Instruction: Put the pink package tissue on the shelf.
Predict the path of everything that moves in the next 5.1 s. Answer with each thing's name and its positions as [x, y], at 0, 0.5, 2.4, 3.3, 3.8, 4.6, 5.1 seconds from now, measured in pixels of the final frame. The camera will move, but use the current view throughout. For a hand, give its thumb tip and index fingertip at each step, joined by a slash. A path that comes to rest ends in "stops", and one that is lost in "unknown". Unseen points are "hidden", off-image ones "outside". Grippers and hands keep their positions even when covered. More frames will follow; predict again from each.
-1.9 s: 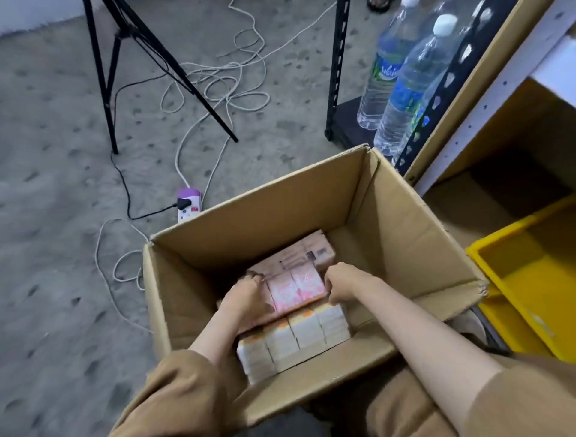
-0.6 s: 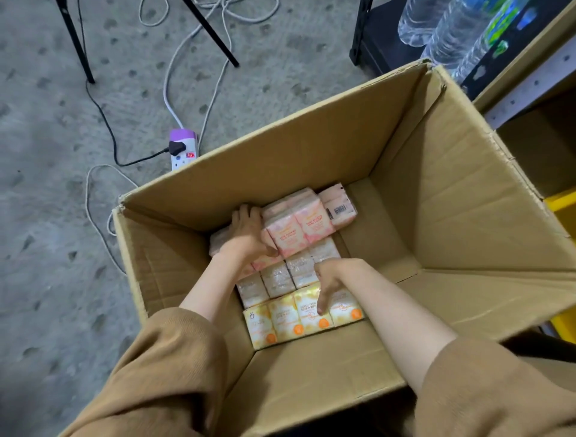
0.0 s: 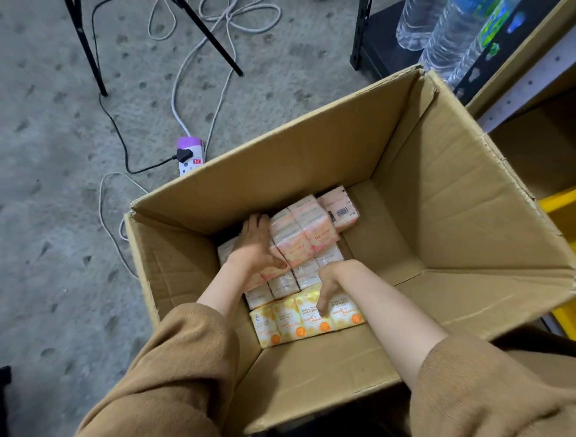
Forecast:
pink tissue multipack: [279, 241] [275, 248] outside outside outside outside outside
yellow tissue multipack: [306, 314] [347, 308] hidden hidden hidden hidden hidden
right hand: [322, 316]/[326, 286] [350, 313]/[358, 271] unknown

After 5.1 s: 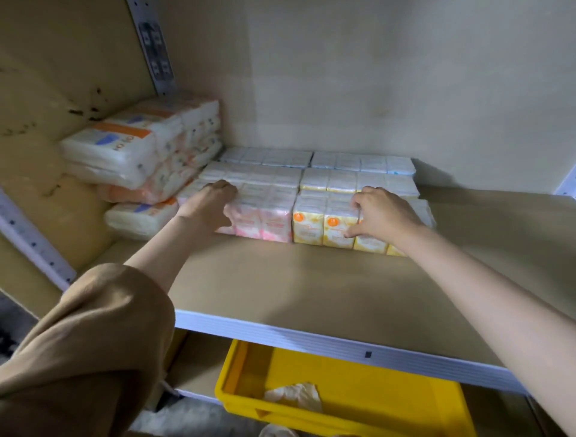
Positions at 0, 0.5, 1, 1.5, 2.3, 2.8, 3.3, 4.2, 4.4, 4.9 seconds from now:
pink tissue multipack: [236, 211] [239, 197] stops
pink tissue multipack with orange dots: hidden outside outside outside outside outside outside outside outside [196, 261]
pink tissue multipack with barcode: hidden outside outside outside outside outside outside outside [206, 356] [427, 288]
left hand: [226, 219]/[233, 189] outside/[95, 404] outside outside outside outside outside outside outside [188, 291]/[195, 223]
right hand: [342, 231]/[353, 204] [146, 425]/[148, 397] outside outside outside outside outside outside [207, 385]/[237, 319] [455, 326]/[438, 277]

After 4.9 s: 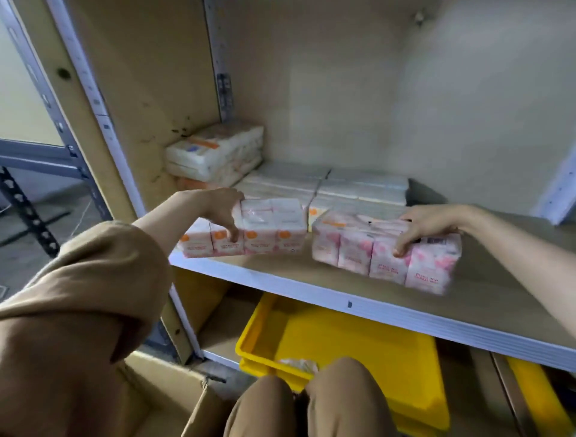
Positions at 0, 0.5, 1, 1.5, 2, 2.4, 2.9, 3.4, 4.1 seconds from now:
pink tissue multipack with orange dots: [241, 229] [264, 237] [262, 235] [263, 235] [262, 234] [262, 235] [262, 234] [256, 222] [255, 220]
pink tissue multipack with barcode: [385, 250] [387, 260] [384, 265] [392, 251] [411, 225] [399, 256] [400, 257] [358, 245] [356, 246]
left hand: [237, 242]/[243, 204] [258, 244]/[270, 203] [276, 239]/[283, 219] [276, 237]/[283, 219] [274, 234]/[282, 217] [275, 236]/[283, 219] [255, 244]/[258, 219] [244, 228]/[253, 207] [260, 232]/[252, 208]
right hand: [394, 266]/[399, 250] [389, 273]/[385, 256] [325, 249]/[319, 228] [348, 210]/[344, 206] [464, 210]/[481, 209] [450, 287]/[463, 289] [404, 267]/[402, 234] [358, 250]/[357, 220] [367, 246]/[358, 219]

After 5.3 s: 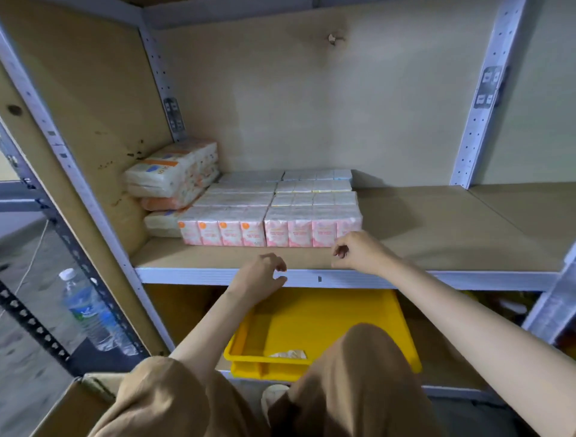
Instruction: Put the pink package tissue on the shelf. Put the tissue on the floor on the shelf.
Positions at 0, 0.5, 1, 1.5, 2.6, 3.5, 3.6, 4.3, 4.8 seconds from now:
small blue tissue packet: hidden [344, 424] [344, 424] [344, 424] [370, 415] [401, 274] [396, 255] [393, 245] [389, 228]
small blue tissue packet: hidden [365, 424] [365, 424] [365, 424] [397, 421] [441, 276] [440, 256] [421, 244] [410, 227]
left hand: [285, 272]/[283, 263] [335, 336]/[334, 327] [350, 394]/[350, 394] outside/[342, 431] [367, 420]/[359, 414] [393, 279]/[384, 269] [392, 259]/[383, 253] [391, 252]/[393, 237] [387, 234]/[390, 224]
right hand: [331, 260]/[331, 253] [368, 346]/[369, 335] [407, 418]/[406, 416] [389, 436]/outside [403, 432]/[408, 428] [449, 289]/[455, 281] [446, 267]/[451, 263] [426, 255]/[422, 243] [422, 233]/[413, 224]

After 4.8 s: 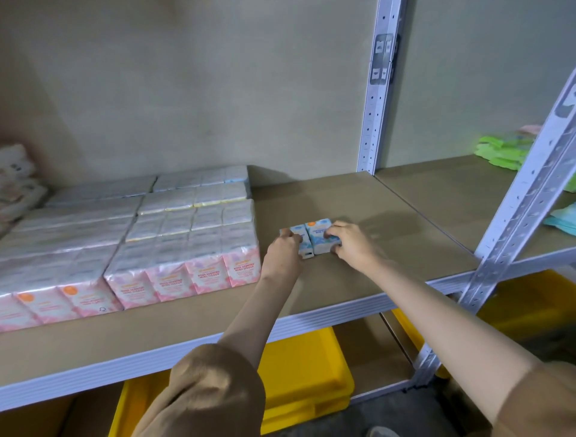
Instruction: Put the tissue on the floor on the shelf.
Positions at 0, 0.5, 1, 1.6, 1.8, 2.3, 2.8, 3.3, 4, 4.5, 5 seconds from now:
small blue tissue packet: outside outside outside outside outside outside outside [320, 398] [306, 273] [310, 273] [309, 265]
small blue tissue packet: outside outside outside outside outside outside outside [355, 393] [340, 269] [338, 269] [335, 260]
left hand: [295, 253]/[299, 236] [291, 250]/[294, 232] [314, 358]/[315, 330] outside outside outside outside [322, 397]/[302, 387] [309, 271]/[292, 277] [310, 285]/[308, 260] [306, 278]/[308, 252]
right hand: [335, 243]/[325, 231] [333, 240]/[326, 228] [341, 343]/[333, 325] outside outside outside outside [361, 405]/[364, 394] [342, 269]/[357, 279] [345, 281]/[336, 260] [342, 271]/[333, 255]

